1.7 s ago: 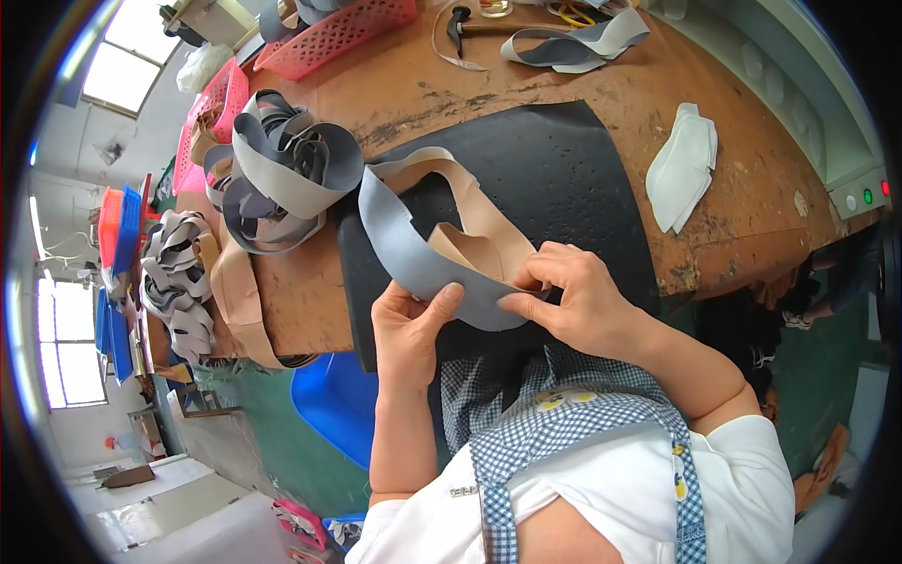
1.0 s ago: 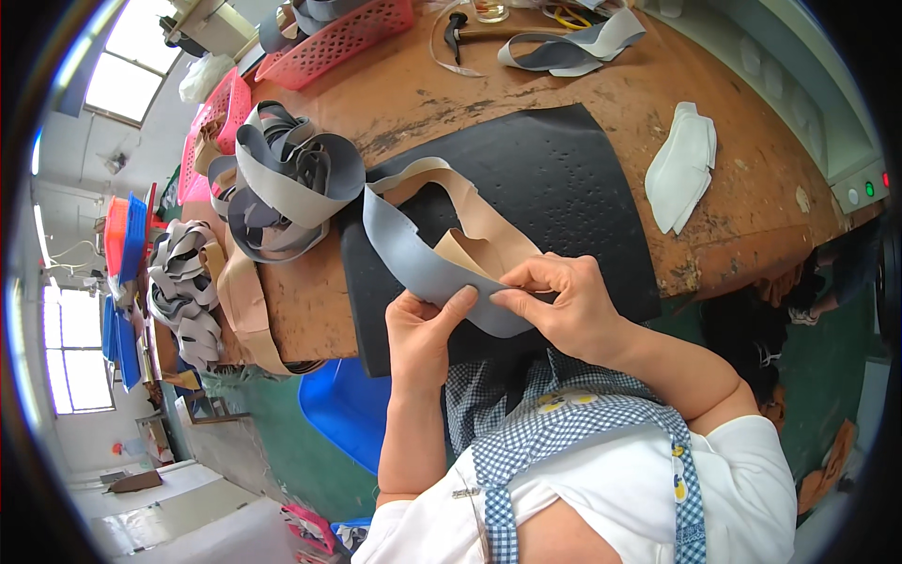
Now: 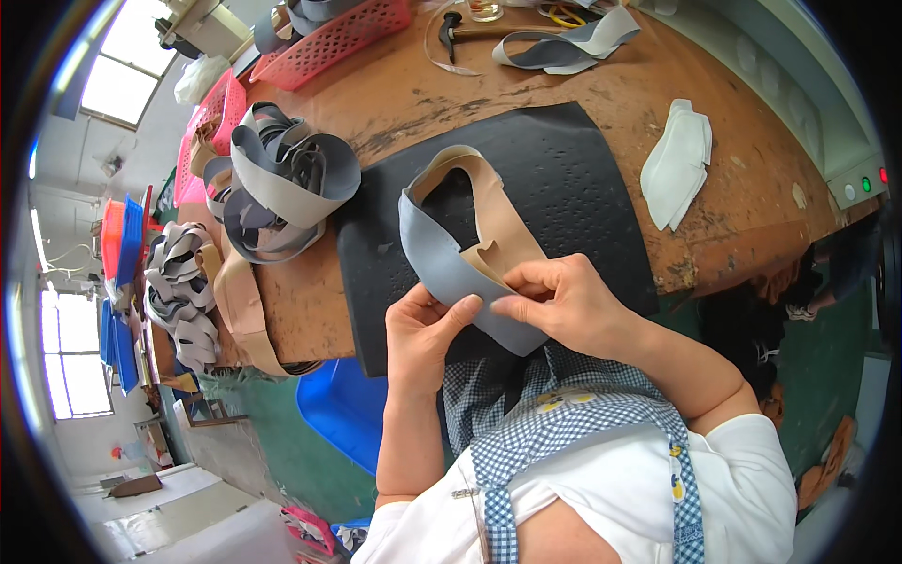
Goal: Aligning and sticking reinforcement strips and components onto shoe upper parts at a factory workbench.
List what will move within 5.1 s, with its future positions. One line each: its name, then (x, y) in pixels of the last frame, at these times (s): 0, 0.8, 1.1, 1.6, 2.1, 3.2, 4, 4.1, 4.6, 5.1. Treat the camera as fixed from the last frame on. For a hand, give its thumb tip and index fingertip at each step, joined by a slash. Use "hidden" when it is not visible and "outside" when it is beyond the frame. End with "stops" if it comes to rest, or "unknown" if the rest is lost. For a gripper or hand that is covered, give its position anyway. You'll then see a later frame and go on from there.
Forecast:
light blue shoe upper with tan lining: (462, 261) (470, 271) (468, 269) (411, 250) (474, 236) (507, 248) (491, 243) (485, 252) (479, 260) (496, 280)
left hand: (471, 296)/(464, 276) (460, 290)/(459, 275) (464, 292)/(458, 270) (362, 233)/(346, 227) (529, 314)/(523, 291) (482, 283)/(486, 272) (463, 269)/(486, 261) (448, 275)/(471, 266) (479, 315)/(491, 291) (490, 313)/(481, 294)
right hand: (503, 311)/(496, 297) (495, 314)/(484, 296) (490, 310)/(478, 293) (501, 251)/(491, 228) (569, 264)/(556, 237) (616, 191)/(632, 157) (548, 277)/(534, 265) (536, 280)/(515, 264) (527, 304)/(507, 258) (513, 310)/(505, 291)

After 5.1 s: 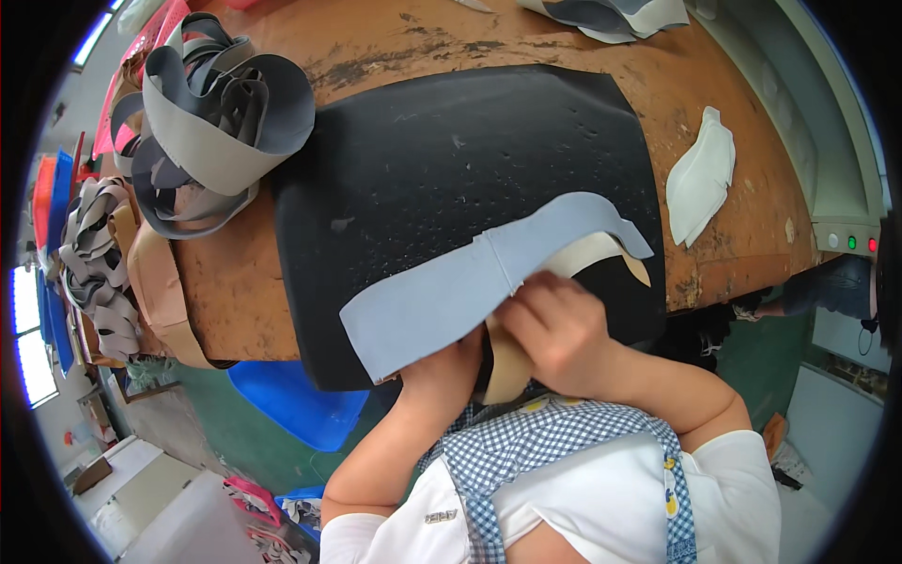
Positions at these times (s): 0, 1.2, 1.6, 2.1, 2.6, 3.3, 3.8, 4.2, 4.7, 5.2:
light blue shoe upper with tan lining: (486, 275) (488, 264) (489, 267) (487, 265) (493, 259) (495, 261) (515, 257) (510, 260) (528, 259) (525, 260)
left hand: (470, 311)/(461, 288) (476, 335)/(499, 280) (476, 337)/(497, 286) (485, 333)/(505, 278) (478, 335)/(518, 266) (526, 316)/(544, 260) (520, 316)/(538, 256) (547, 300)/(564, 243) (550, 300)/(555, 261) (574, 283)/(584, 236)
right hand: (509, 319)/(504, 297) (553, 278)/(558, 262) (550, 279)/(561, 265) (547, 275)/(560, 261) (583, 256)/(585, 251) (592, 252)/(599, 246) (608, 237)/(616, 237) (604, 232)/(618, 234) (627, 229)/(628, 230) (639, 215)/(639, 214)

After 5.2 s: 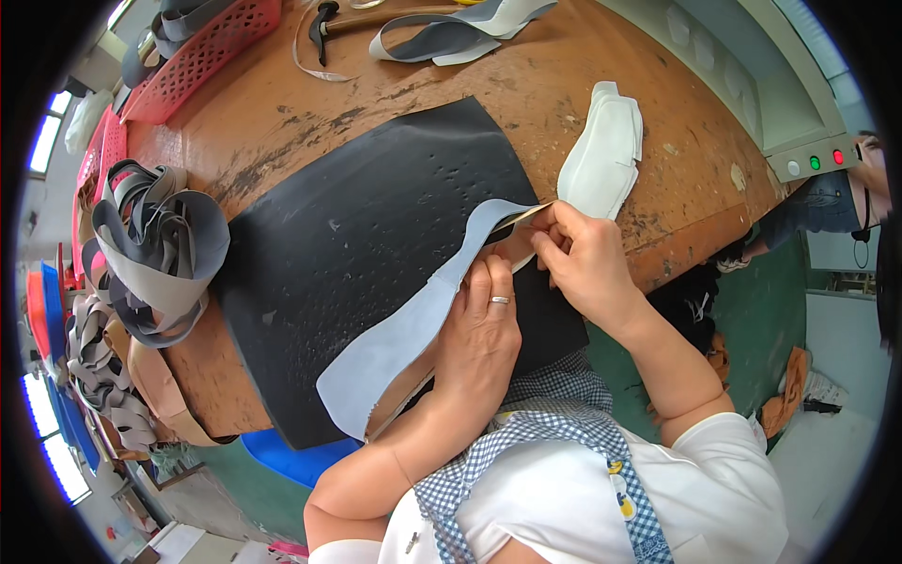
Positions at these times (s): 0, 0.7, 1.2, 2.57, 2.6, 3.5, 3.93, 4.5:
light blue shoe upper with tan lining: (430, 307) (434, 296) (389, 338) (464, 244) (459, 248) (445, 260) stops
left hand: (487, 315)/(484, 268) (495, 301)/(500, 248) (496, 343)/(504, 296) (393, 355)/(395, 348) (389, 362)/(390, 354) (401, 325)/(398, 327) (410, 334)/(416, 333) (380, 305)/(412, 317)
right hand: (536, 231)/(537, 228) (533, 214)/(562, 196) (446, 243)/(427, 231) (491, 222)/(488, 220) (498, 218)/(493, 217) (459, 326)/(448, 305) (452, 331)/(426, 302) (451, 339)/(455, 301)

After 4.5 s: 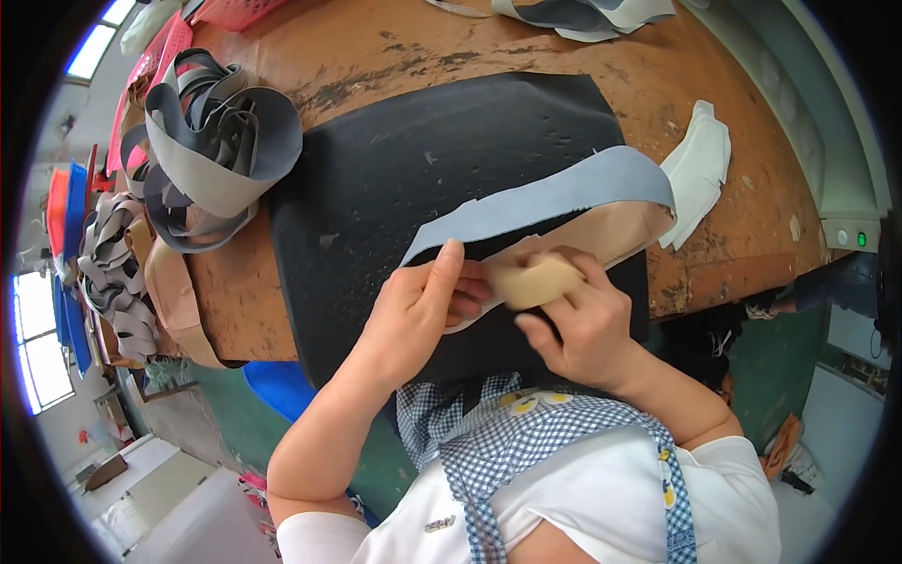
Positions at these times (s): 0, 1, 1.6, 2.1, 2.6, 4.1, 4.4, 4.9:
light blue shoe upper with tan lining: (536, 226) (534, 229) (516, 243) (523, 238) (519, 238) (503, 257) (505, 259) (500, 269)
left hand: (465, 251)/(485, 273) (469, 282)/(461, 289) (467, 312)/(456, 314) (460, 293)/(466, 298) (451, 271)/(465, 281) (443, 323)/(436, 321) (432, 335)/(425, 328) (417, 333)/(421, 331)
right hand: (529, 303)/(539, 266) (512, 321)/(514, 267) (496, 348)/(496, 286) (507, 305)/(498, 268) (496, 332)/(509, 277) (480, 355)/(469, 294) (474, 362)/(468, 296) (473, 365)/(475, 300)

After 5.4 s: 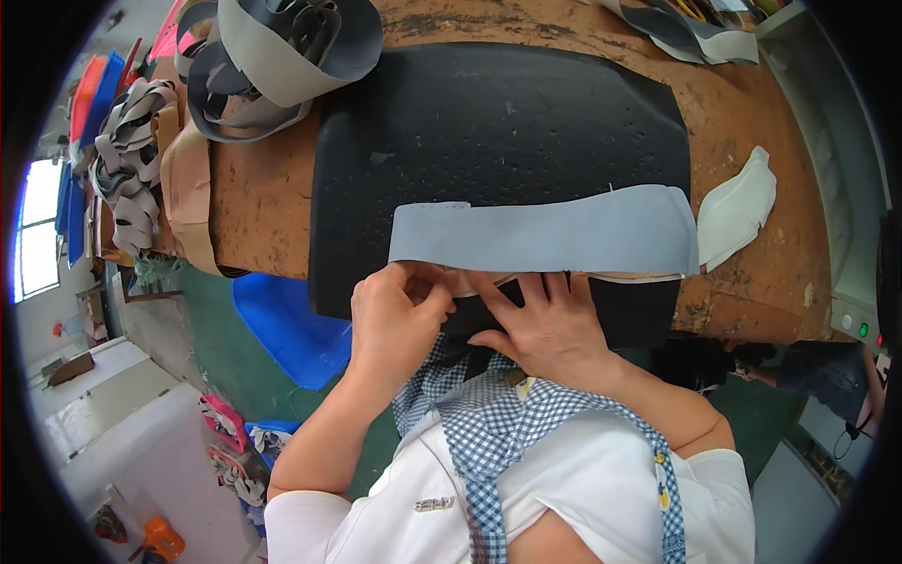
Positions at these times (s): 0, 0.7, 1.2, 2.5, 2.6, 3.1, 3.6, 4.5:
light blue shoe upper with tan lining: (543, 240) (545, 237) (551, 234) (577, 214) (575, 214) (572, 218) (565, 279) (540, 262)
left hand: (439, 284)/(441, 279) (440, 289)/(436, 289) (439, 303)/(434, 301) (475, 313)/(486, 307) (475, 313)/(486, 306) (513, 336)/(536, 319) (592, 160)/(578, 144) (502, 126)/(468, 142)
right hand: (479, 341)/(473, 270) (479, 347)/(457, 273) (484, 345)/(463, 271) (527, 316)/(523, 312) (526, 317)/(527, 313) (649, 210)/(687, 176) (624, 177)/(620, 172) (613, 143)/(612, 108)

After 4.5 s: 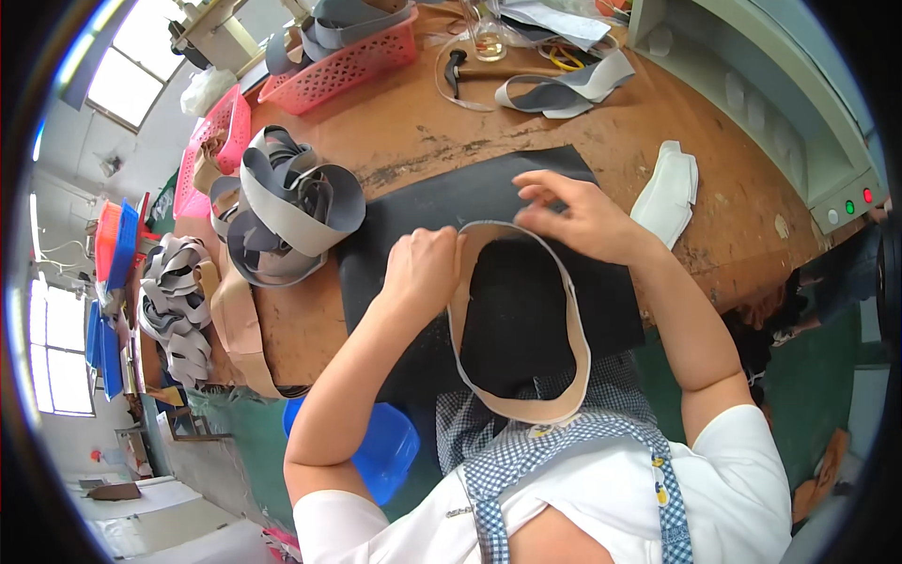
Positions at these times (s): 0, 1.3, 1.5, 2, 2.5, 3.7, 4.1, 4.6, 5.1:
light blue shoe upper with tan lining: (519, 321) outside stops
grey shoe upper loop: (567, 89) (569, 86) (586, 63) (510, 285) (446, 206) (491, 299) (485, 273) (497, 198) (447, 208)
single white reinforcement piece: (569, 111) (569, 111) (569, 111) (569, 111) (569, 111) (569, 111) (585, 93) (627, 86) (705, 61)
left hand: (461, 237)/(443, 256) (515, 86)/(513, 75) (535, 71)/(548, 46) (485, 393)/(510, 369) (379, 315)/(391, 295) (419, 226)/(416, 206) (416, 225)/(409, 209) (482, 144)/(481, 145) (421, 270)/(427, 250)
right hand: (532, 217)/(528, 190) (554, 247)/(555, 242) (589, 235)/(590, 222) (538, 214)/(527, 175) (536, 116)/(537, 109) (611, 167)/(607, 154) (563, 117)/(563, 110) (628, 94)/(625, 92) (707, 86)/(700, 69)

